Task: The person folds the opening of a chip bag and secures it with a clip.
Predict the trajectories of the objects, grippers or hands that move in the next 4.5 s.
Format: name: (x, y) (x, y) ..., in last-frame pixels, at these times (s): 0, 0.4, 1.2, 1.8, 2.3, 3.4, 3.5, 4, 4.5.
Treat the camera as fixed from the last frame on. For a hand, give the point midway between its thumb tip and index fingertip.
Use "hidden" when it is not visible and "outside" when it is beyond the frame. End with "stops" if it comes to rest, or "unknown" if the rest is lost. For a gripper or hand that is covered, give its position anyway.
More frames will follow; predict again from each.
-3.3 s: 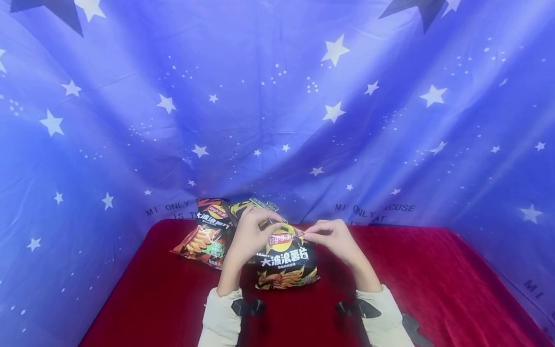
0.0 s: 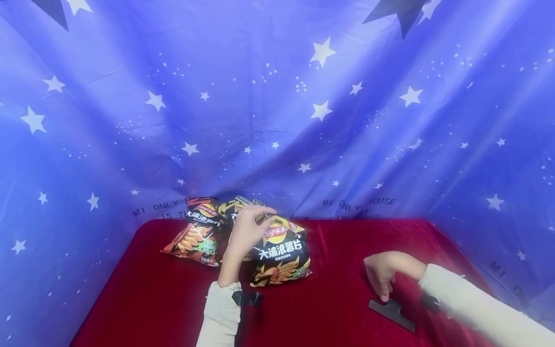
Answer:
black bag clip: (392, 313) (393, 314) (382, 302) (381, 303) (358, 267) (322, 203) (323, 202) (318, 201) (314, 204)
right hand: (392, 301) (397, 305) (391, 295) (391, 297) (368, 263) (337, 200) (337, 199) (333, 198) (330, 202)

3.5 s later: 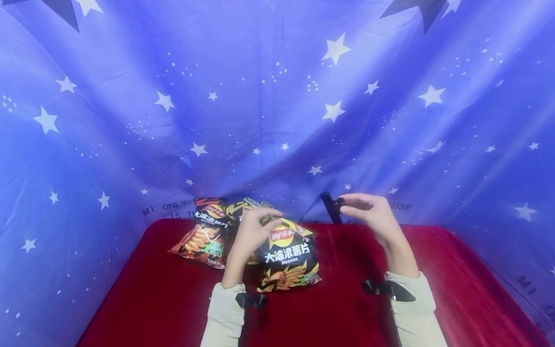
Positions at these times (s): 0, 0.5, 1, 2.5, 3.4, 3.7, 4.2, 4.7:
black bag clip: (333, 207) (328, 207) (324, 210) (315, 220) (305, 223) (305, 223) (300, 227) (299, 226)
right hand: (348, 204) (344, 203) (341, 207) (330, 215) (320, 217) (319, 217) (314, 220) (315, 220)

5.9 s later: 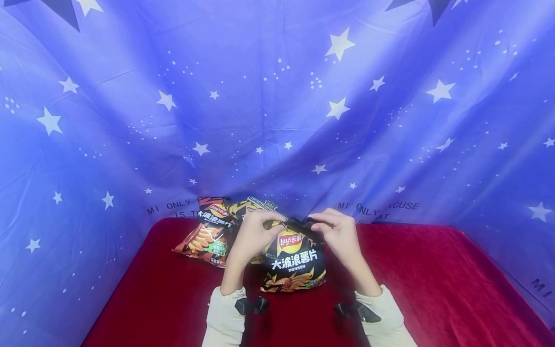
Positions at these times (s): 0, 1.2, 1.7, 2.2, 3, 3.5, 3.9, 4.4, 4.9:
left hand: (293, 225) (293, 224) (294, 224) (294, 224) (301, 223) (301, 220) (292, 219) (269, 240) (268, 240)
right hand: (317, 220) (316, 222) (316, 222) (316, 222) (322, 238) (323, 242) (323, 242) (324, 242) (332, 242)

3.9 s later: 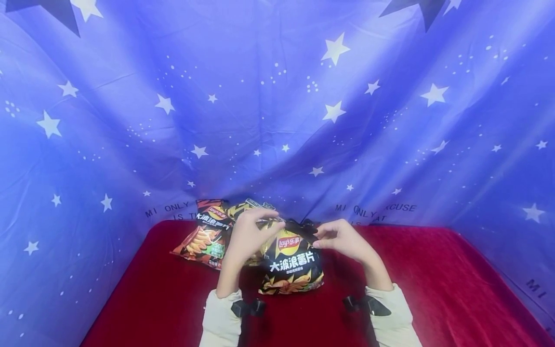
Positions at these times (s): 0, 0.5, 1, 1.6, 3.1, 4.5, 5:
black and yellow Lay's chip bag: (290, 257) (290, 257) (294, 255) (310, 230) (318, 235) stops
black bag clip: (303, 229) (302, 228) (308, 227) (326, 200) (328, 205) (323, 209) (322, 208)
left hand: (289, 220) (267, 241) (266, 241) (292, 216) (306, 220) (307, 231) (307, 233)
right hand: (320, 244) (321, 243) (329, 244) (347, 213) (347, 219) (343, 236) (344, 236)

